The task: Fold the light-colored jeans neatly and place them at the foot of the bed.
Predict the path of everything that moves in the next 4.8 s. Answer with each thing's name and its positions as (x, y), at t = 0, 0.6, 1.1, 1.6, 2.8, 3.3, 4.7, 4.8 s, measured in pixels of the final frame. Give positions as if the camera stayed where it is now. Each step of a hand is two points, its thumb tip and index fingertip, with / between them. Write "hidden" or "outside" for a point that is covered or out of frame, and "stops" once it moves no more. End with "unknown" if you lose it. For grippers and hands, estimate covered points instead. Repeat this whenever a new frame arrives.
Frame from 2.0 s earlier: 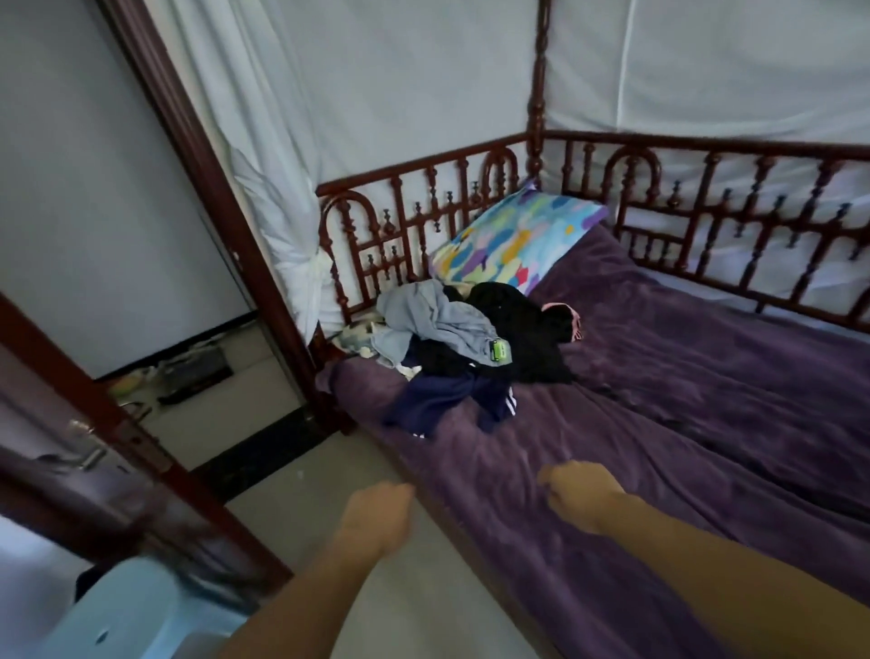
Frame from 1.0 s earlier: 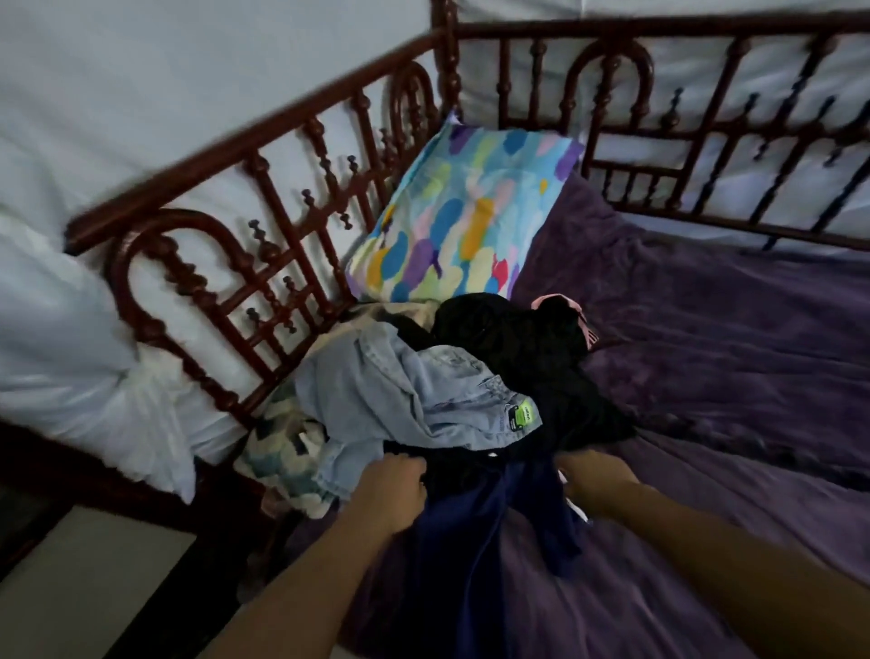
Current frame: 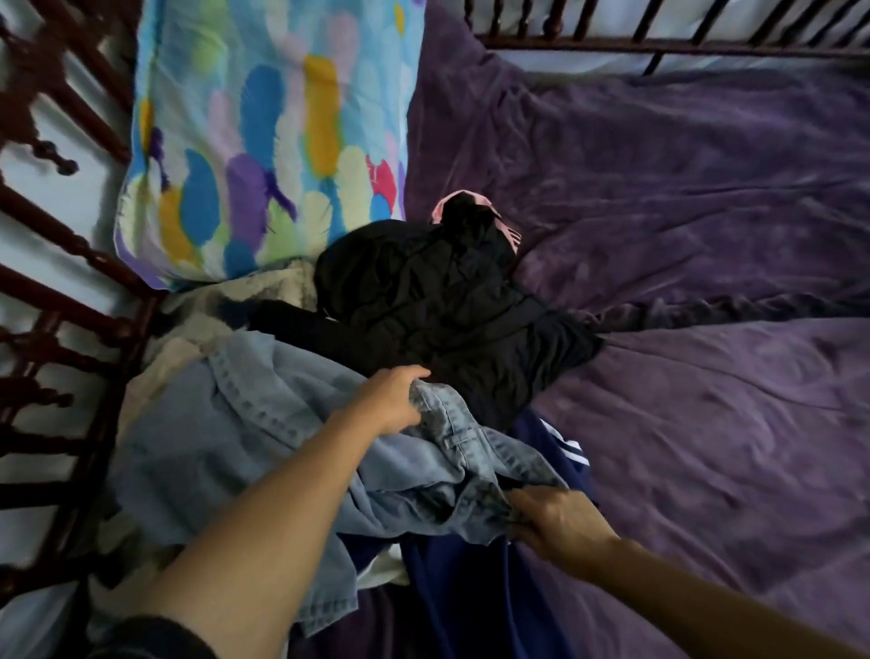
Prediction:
light blue jeans: (374, 462) (339, 588) outside hidden hidden hidden outside outside
left hand: (416, 415)/(430, 362) outside outside/(550, 613) unknown
right hand: (511, 535)/(505, 506) (527, 519)/(526, 506) unknown

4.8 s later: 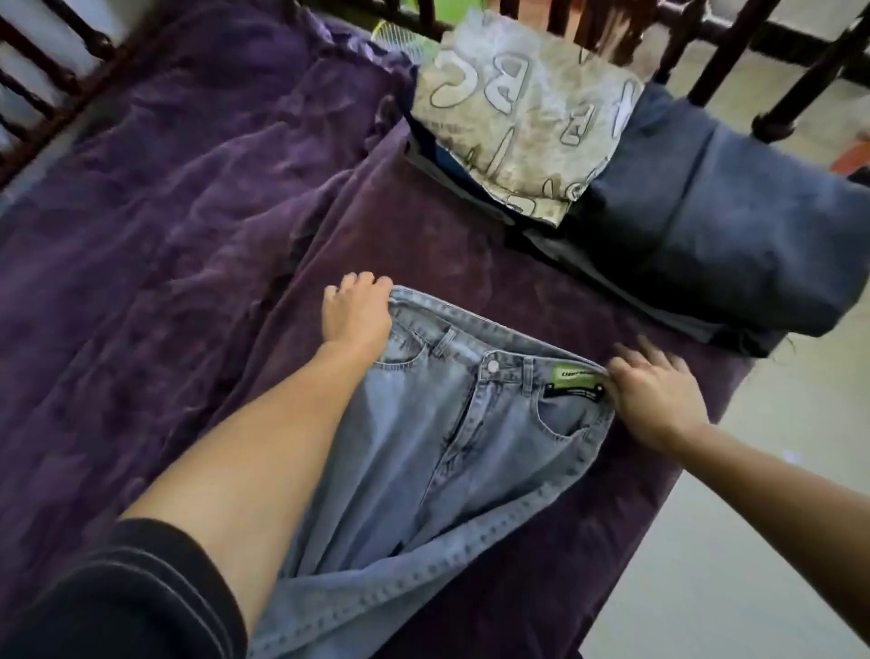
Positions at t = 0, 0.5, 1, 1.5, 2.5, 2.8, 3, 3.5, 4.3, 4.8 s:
light blue jeans: (401, 516) (418, 514) (401, 535) (314, 647) (285, 653) (327, 579) (336, 588) (234, 642) outside outside
left hand: (375, 299)/(383, 290) (400, 313)/(386, 283) outside outside outside outside outside outside outside outside
right hand: (602, 381)/(612, 376) (589, 383)/(591, 352) (298, 566)/(297, 526) outside (206, 562)/(218, 546) (200, 502)/(208, 484) (224, 498)/(231, 475) outside outside outside

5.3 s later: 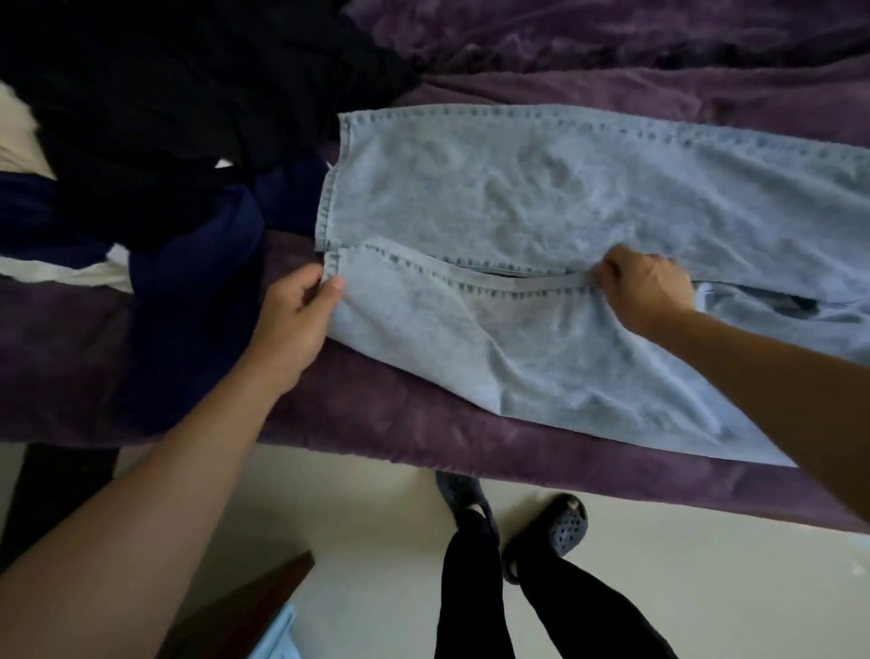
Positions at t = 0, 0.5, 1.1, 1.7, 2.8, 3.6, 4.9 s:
light blue jeans: (625, 333) (610, 277) (644, 274) (644, 290) (745, 301) (729, 235) (702, 214)
left hand: (337, 278)/(344, 295) (393, 303)/(389, 277) (340, 259)/(320, 273) (539, 398)/(541, 383) (744, 454)/(800, 402) (741, 140)/(729, 149) (667, 161)/(657, 134)
right hand: (601, 260)/(614, 268) (497, 392)/(505, 345) (553, 379)/(554, 341) (676, 443)/(683, 395) outside outside outside

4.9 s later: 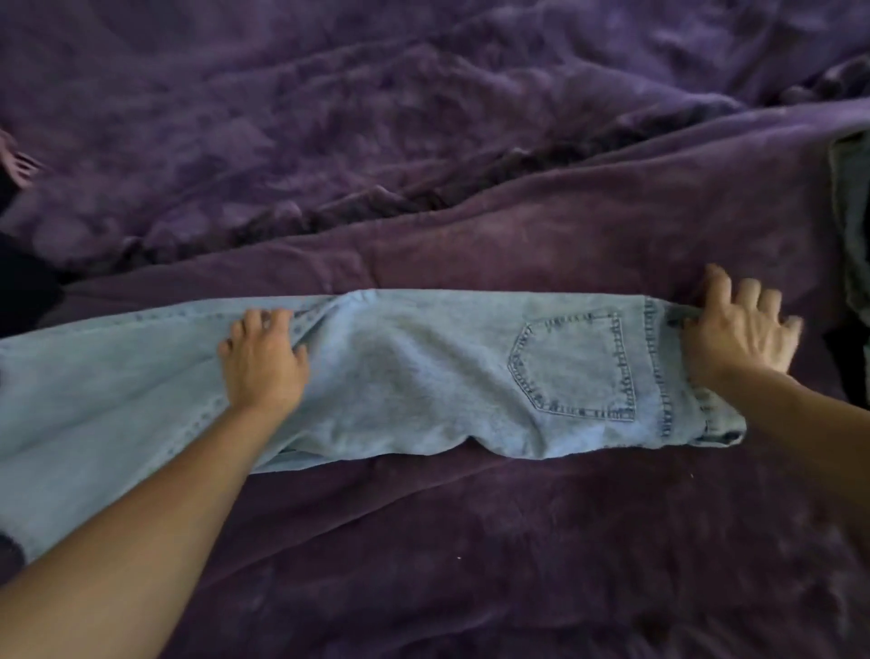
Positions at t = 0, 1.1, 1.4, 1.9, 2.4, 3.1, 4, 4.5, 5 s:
light blue jeans: (374, 374) (267, 384) (283, 387) (268, 372) (240, 383) (442, 371) (447, 366) (403, 376) (315, 381)
left hand: (296, 348)/(283, 322) outside (21, 391)/outside outside outside (345, 432)/(347, 396) (431, 388)/(418, 334) (372, 437)/(363, 404) (163, 463)/(171, 432)
right hand: (703, 313)/(713, 275) (282, 372)/(293, 338) (276, 334)/(302, 296) (184, 443)/(203, 356) (218, 481)/(255, 379) (421, 515)/(447, 443) (664, 358)/(703, 361) (498, 305)/(515, 277) (208, 373)/(216, 336)

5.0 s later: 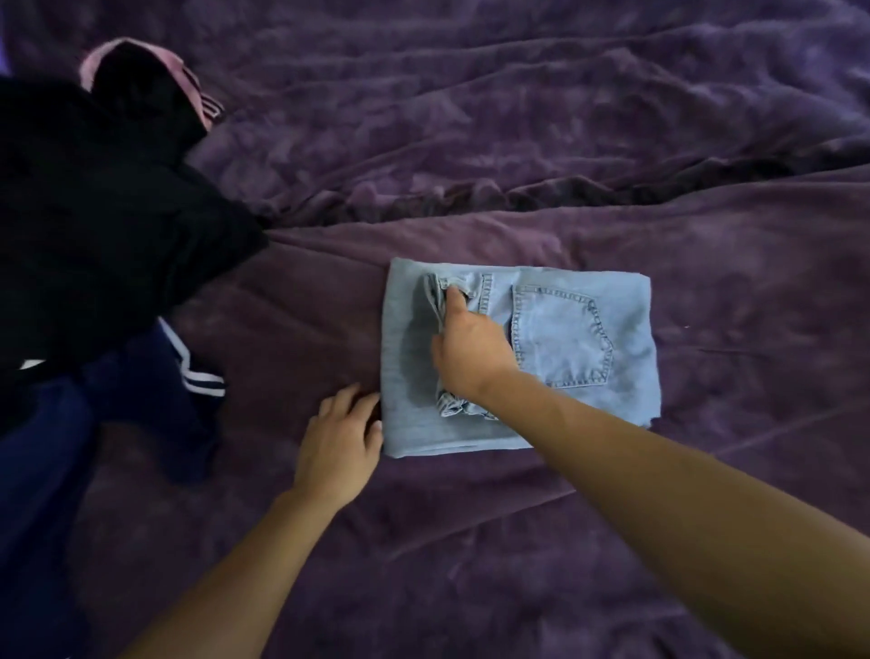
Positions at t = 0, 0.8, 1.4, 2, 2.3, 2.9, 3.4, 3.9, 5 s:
light blue jeans: (523, 356) (650, 362) (553, 356) (562, 356) (556, 356) (553, 360) (565, 364) (461, 352) (445, 365)
left hand: (376, 421)/(375, 390) (507, 398)/(518, 361) (546, 440)/(544, 410) (415, 475)/(436, 436) (530, 391)/(530, 335) (628, 390)/(634, 328) (582, 369)/(566, 339) (312, 391)/(317, 386) (401, 366)/(407, 317)
right hand: (451, 333)/(453, 299) outside (589, 363)/(602, 311) (519, 402)/(517, 367) (685, 318)/(746, 300) (697, 351)/(719, 307) (716, 358)/(714, 355) (362, 359)/(408, 330) (430, 320)/(431, 272)

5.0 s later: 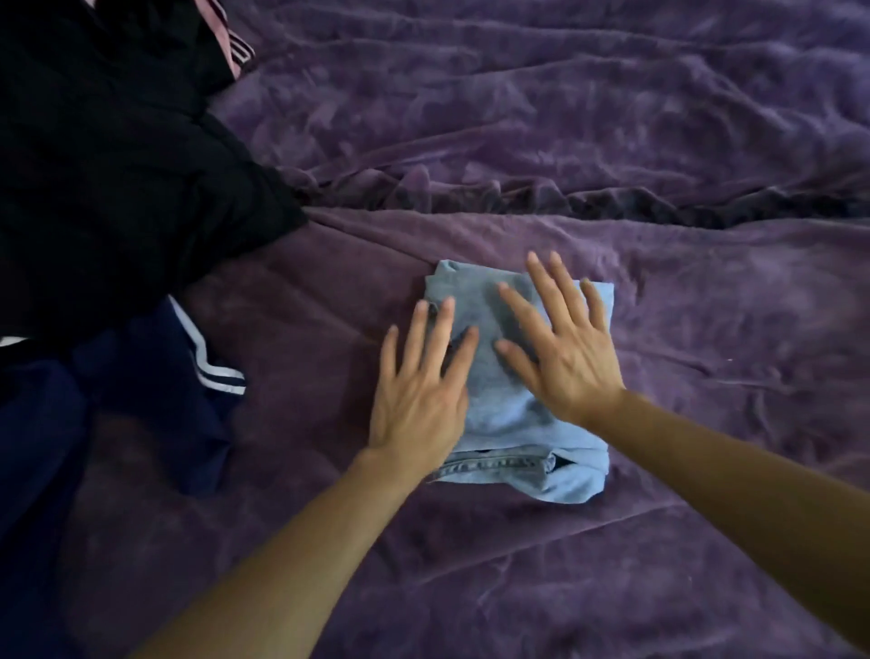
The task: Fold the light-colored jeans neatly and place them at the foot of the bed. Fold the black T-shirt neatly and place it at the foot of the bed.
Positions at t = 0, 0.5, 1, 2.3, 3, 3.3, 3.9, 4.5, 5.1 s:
light blue jeans: (510, 387) (505, 378) (518, 390) outside outside outside outside hidden hidden
left hand: (457, 381)/(466, 328) (493, 402)/(491, 337) (496, 343)/(481, 254) outside outside outside outside unknown
right hand: (498, 336)/(503, 282) (506, 420)/(526, 350) (550, 358)/(583, 284) outside outside outside outside outside outside

